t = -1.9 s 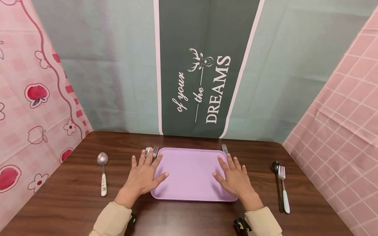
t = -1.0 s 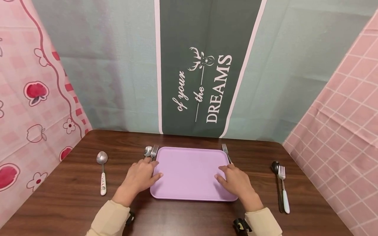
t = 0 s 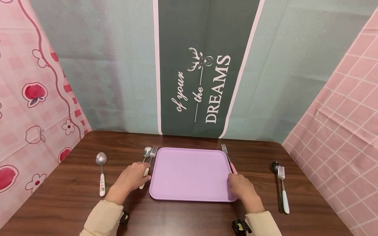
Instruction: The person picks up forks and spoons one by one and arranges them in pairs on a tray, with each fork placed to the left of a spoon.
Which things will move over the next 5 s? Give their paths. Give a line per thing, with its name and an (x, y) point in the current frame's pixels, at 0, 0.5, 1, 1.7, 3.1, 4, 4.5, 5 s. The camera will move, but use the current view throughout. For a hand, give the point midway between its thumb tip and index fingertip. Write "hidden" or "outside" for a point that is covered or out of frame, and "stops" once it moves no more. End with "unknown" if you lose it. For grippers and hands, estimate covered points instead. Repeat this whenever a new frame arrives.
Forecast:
fork with pale yellow handle: (148, 168) (148, 167) (150, 167) (149, 161) (160, 171) stops
left hand: (152, 174) (149, 184) (147, 183) (149, 180) (160, 191) (162, 189) (162, 189) (164, 186)

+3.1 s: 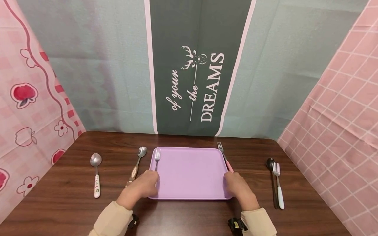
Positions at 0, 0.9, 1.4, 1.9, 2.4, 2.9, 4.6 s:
left hand: (156, 191) (157, 188) (157, 189) (159, 186) (159, 187) (155, 183) (138, 182)

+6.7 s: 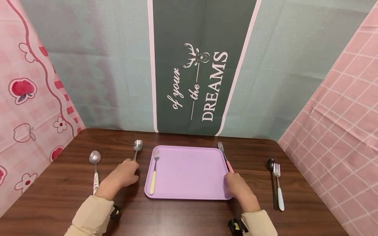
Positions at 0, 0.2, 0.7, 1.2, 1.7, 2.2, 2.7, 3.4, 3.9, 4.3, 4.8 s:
spoon with brown bear handle: (133, 161) (134, 161) (138, 161) (143, 162) (147, 162) (155, 163) (161, 165) (165, 167) stops
left hand: (138, 176) (137, 177) (142, 178) (148, 178) (151, 179) (159, 180) (164, 183) (167, 185) stops

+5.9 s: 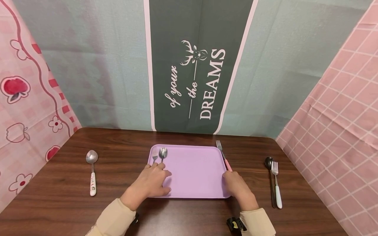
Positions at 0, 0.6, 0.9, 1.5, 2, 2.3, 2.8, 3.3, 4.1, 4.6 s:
left hand: (172, 185) (165, 185) (163, 184) (150, 181) (146, 186) stops
right hand: (231, 186) (231, 187) (231, 187) (231, 186) (231, 186) (231, 186) (231, 187) (230, 185) (234, 182) (245, 183)

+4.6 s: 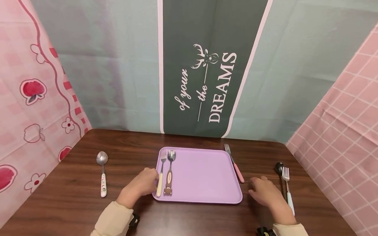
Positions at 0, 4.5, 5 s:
fork with pale blue handle: (288, 191) (282, 189) (269, 184)
right hand: (256, 188) (285, 201) (271, 195)

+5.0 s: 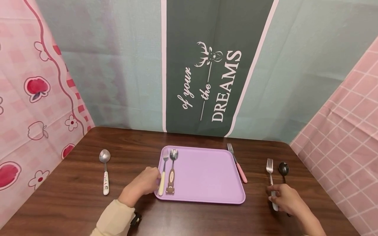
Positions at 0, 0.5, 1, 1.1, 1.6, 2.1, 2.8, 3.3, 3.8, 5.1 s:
fork with pale blue handle: (272, 185) (262, 182) (253, 179) (251, 177) (243, 175) (232, 175) (217, 175) (209, 174) (203, 174) (193, 172)
right hand: (274, 196) (264, 193) (255, 190) (253, 189) (244, 187) (234, 187) (219, 187) (211, 186) (205, 185) (193, 186)

